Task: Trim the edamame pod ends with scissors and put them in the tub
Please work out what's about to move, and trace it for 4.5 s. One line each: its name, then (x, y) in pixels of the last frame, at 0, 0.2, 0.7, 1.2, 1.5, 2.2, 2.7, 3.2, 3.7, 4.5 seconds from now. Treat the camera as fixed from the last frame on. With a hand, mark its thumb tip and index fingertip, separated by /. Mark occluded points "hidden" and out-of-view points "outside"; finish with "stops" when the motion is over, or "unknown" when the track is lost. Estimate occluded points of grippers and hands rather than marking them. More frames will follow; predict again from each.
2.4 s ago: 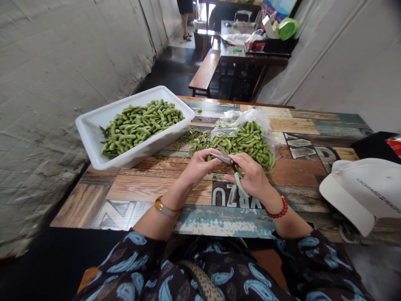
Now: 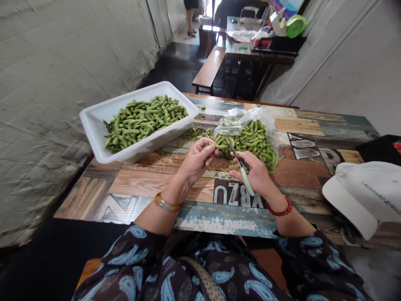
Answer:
scissors with mint green handles: (241, 166) (241, 167) (240, 166) (253, 156) (259, 152) (256, 153) (248, 158) (242, 164) (238, 164) (239, 164)
handful of green edamame pods: (211, 150) (212, 152) (213, 152) (214, 153) (224, 154) (222, 155) (215, 156) (212, 154) (215, 156) (215, 157)
left hand: (218, 146)/(213, 148) (223, 149)/(216, 151) (219, 148)/(215, 149) (223, 149)/(223, 150) (232, 154)/(234, 153) (232, 159)/(230, 160) (229, 158)/(224, 154) (225, 152)/(224, 151) (230, 157)/(228, 153) (231, 159)/(229, 158)
right hand: (228, 173)/(231, 155) (227, 174)/(229, 156) (229, 171)/(229, 158) (240, 161)/(242, 149) (245, 157)/(248, 145) (244, 157)/(245, 146) (237, 163)/(238, 151) (231, 169)/(233, 155) stops

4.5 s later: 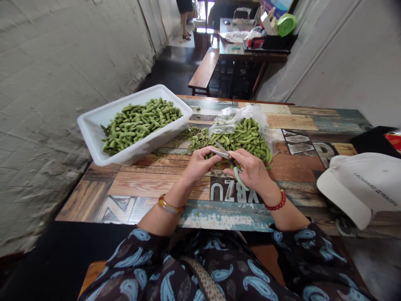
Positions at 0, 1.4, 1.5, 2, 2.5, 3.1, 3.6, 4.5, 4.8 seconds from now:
scissors with mint green handles: (232, 161) (233, 161) (233, 161) (233, 161) (255, 147) (246, 151) (242, 157) (235, 160) (236, 160)
left hand: (224, 156)/(222, 156) (218, 150)/(211, 149) (218, 150)/(211, 149) (216, 149)/(212, 147) (227, 158)/(224, 158) (233, 172)/(236, 173) (224, 154)/(223, 153) (221, 156)/(223, 156) (220, 156)/(222, 156)
right hand: (225, 169)/(224, 155) (223, 170)/(226, 153) (223, 171)/(226, 153) (223, 170)/(225, 154) (241, 152)/(244, 140) (235, 156)/(236, 144) (231, 162)/(232, 147) (227, 170)/(227, 154) (229, 169)/(228, 155)

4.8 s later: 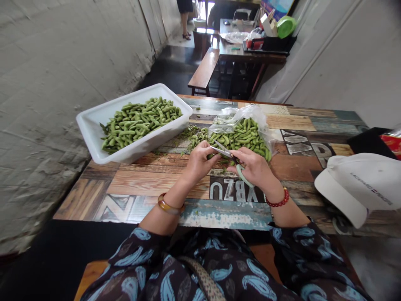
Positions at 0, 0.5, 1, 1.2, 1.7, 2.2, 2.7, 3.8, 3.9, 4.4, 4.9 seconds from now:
scissors with mint green handles: (235, 160) (239, 156) (232, 158) (232, 159) (233, 158) (236, 156) (238, 154) (254, 146) (254, 145) (253, 145) (250, 147)
handful of green edamame pods: (211, 156) (206, 152) (207, 159) (207, 159) (208, 159) (205, 158) (174, 117) hidden hidden hidden hidden
left hand: (219, 155)/(221, 155) (217, 149)/(211, 148) (217, 147)/(212, 150) (218, 146)/(211, 150) (218, 147)/(212, 152) (215, 148)/(210, 150) (175, 106)/(171, 107) (222, 162)/(227, 158) (220, 163)/(226, 160) (223, 152)/(226, 152) (229, 156)/(229, 153)
right hand: (228, 169)/(227, 155) (229, 162)/(231, 148) (224, 168)/(226, 149) (226, 167)/(226, 149) (226, 166)/(226, 151) (227, 164)/(229, 150) (230, 161)/(231, 149) (243, 149)/(245, 137) (243, 149)/(245, 137) (243, 149)/(244, 137) (240, 149)/(241, 140)

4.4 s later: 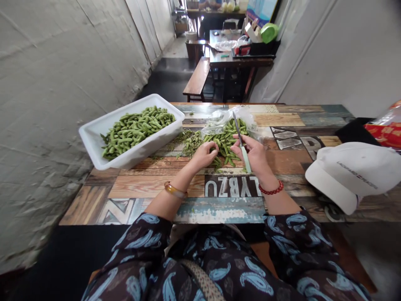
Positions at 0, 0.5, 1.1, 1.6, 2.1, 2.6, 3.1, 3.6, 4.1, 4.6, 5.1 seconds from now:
scissors with mint green handles: (241, 143) (238, 145) (236, 147) (230, 156) (224, 159) (223, 159) (226, 155) (231, 152) (227, 160) stops
handful of green edamame pods: (214, 150) (220, 150) (203, 152) (197, 153) (205, 159) (205, 160) (203, 158) (203, 160) (194, 156) stops
left hand: (215, 152)/(218, 152) (222, 155)/(222, 153) (210, 150)/(208, 148) (207, 148)/(205, 154) (216, 159)/(213, 162) (216, 162)/(213, 165) (209, 156)/(212, 159) (214, 159)/(211, 164) (206, 155)/(207, 156) (203, 154)/(201, 158) (205, 155)/(203, 156)
right hand: (231, 148)/(233, 136) (229, 148)/(230, 139) (226, 152)/(228, 142) (220, 157)/(220, 147) (215, 160)/(214, 150) (218, 160)/(213, 153) (220, 158)/(216, 149) (222, 155)/(220, 146) (217, 166)/(216, 152) (218, 166)/(217, 151) (215, 168)/(216, 154)

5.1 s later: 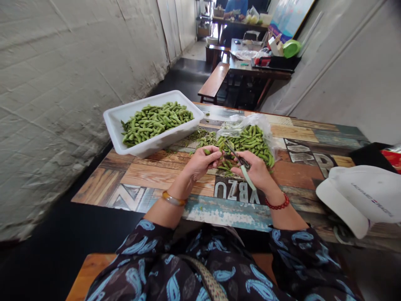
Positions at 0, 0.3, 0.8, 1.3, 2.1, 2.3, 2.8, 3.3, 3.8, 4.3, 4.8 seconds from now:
handful of green edamame pods: (210, 153) (213, 155) (214, 155) (213, 154) (210, 152) (210, 152) (212, 153) (212, 155) (212, 155) (214, 159) (217, 158)
left hand: (225, 154)/(220, 155) (228, 157)/(225, 159) (229, 158)/(225, 161) (226, 156)/(223, 155) (222, 151)/(218, 149) (223, 152)/(217, 151) (226, 155)/(223, 152) (228, 158)/(224, 155) (229, 159)/(225, 158) (222, 152)/(225, 148) (223, 157)/(227, 150)
right hand: (230, 169)/(232, 155) (229, 173)/(230, 157) (230, 171)/(228, 159) (235, 162)/(237, 151) (234, 163)/(237, 152) (232, 166)/(234, 154) (228, 174)/(231, 155) (228, 172)/(230, 154) (229, 171)/(229, 156) (232, 166)/(234, 154) (231, 167)/(233, 154)

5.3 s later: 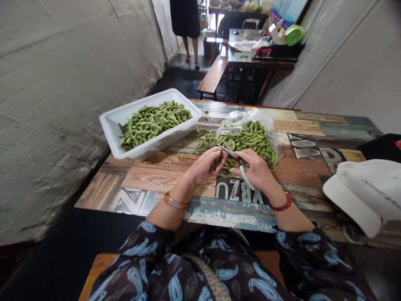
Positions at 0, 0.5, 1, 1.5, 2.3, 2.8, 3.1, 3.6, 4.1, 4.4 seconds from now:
left hand: (225, 153)/(226, 157) (228, 154)/(227, 161) (218, 152)/(217, 154) (230, 157)/(230, 160) (225, 153)/(218, 153) (227, 155)/(224, 154) stops

